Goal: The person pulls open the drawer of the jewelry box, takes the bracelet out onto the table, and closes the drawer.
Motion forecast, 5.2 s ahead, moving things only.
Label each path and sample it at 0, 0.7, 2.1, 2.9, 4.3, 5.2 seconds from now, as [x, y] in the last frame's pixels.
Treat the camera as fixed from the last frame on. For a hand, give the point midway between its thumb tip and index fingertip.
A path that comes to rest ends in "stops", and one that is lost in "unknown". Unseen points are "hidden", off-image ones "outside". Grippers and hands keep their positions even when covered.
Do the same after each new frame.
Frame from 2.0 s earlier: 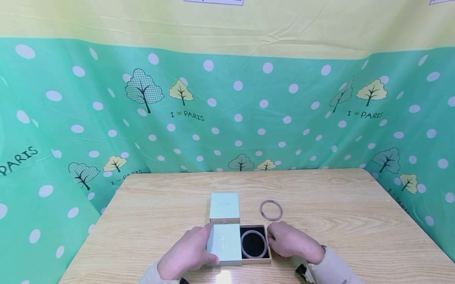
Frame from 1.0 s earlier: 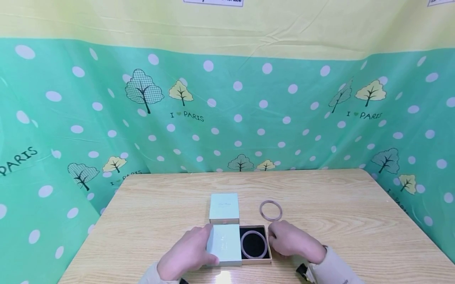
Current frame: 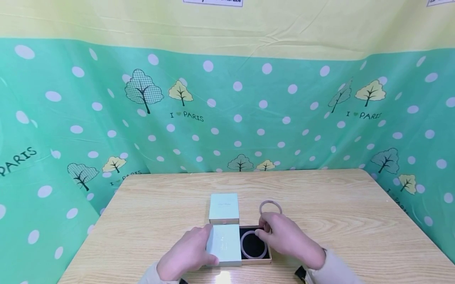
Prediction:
right hand: [255, 233] [246, 241] [243, 246] [244, 249] [242, 247] [246, 237]

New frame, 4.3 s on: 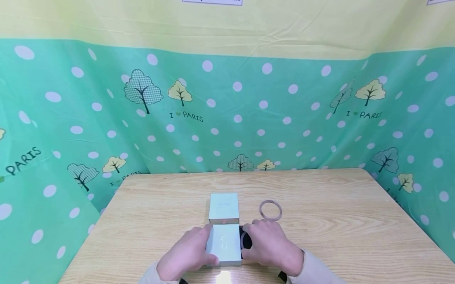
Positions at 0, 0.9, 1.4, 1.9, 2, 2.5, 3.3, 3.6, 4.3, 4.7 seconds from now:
pale purple bangle bracelet: [254, 242] [256, 236] [261, 236] [265, 235] [266, 235] [271, 233] [277, 232] [279, 233] [284, 238] [284, 238]
right hand: [242, 247] [245, 237] [249, 237] [255, 236] [256, 236] [260, 234] [266, 234] [267, 236] [272, 241] [273, 243]

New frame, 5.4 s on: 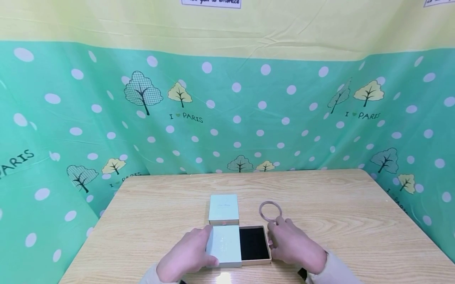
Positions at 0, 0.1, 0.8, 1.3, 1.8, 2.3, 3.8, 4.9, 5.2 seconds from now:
right hand: [272, 249] [273, 250] [273, 251] [272, 250] [272, 250] [271, 247] [266, 243] [260, 243] [259, 243]

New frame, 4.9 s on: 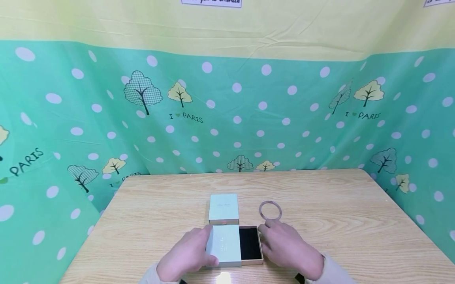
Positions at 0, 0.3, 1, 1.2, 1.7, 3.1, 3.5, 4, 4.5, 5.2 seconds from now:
right hand: [260, 242] [259, 242] [256, 245] [255, 245] [253, 247] [248, 249] [247, 248] [245, 249] [243, 249] [241, 250]

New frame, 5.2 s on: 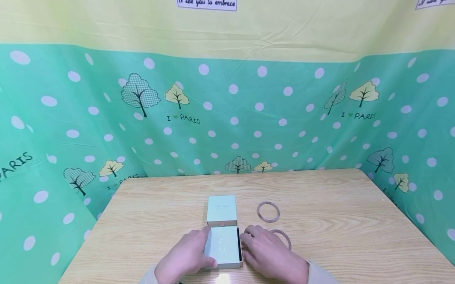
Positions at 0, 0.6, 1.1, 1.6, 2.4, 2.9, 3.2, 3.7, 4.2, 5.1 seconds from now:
left hand: [212, 253] [211, 254] [211, 255] [211, 253] [206, 265] [208, 264] [206, 265] [203, 264] [200, 262] [198, 257]
right hand: [240, 251] [236, 253] [236, 252] [237, 242] [229, 236] [229, 238] [229, 238] [231, 242] [233, 244] [234, 250]

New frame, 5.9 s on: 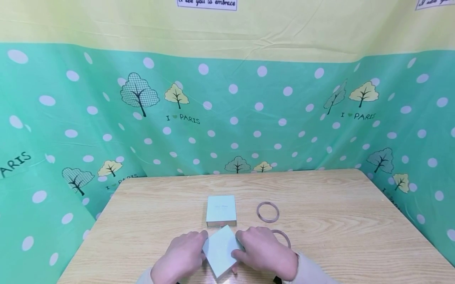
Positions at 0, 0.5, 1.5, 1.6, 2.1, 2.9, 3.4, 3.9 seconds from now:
left hand: [200, 256] [205, 261] [213, 263] [212, 263] [211, 262] [208, 258] stops

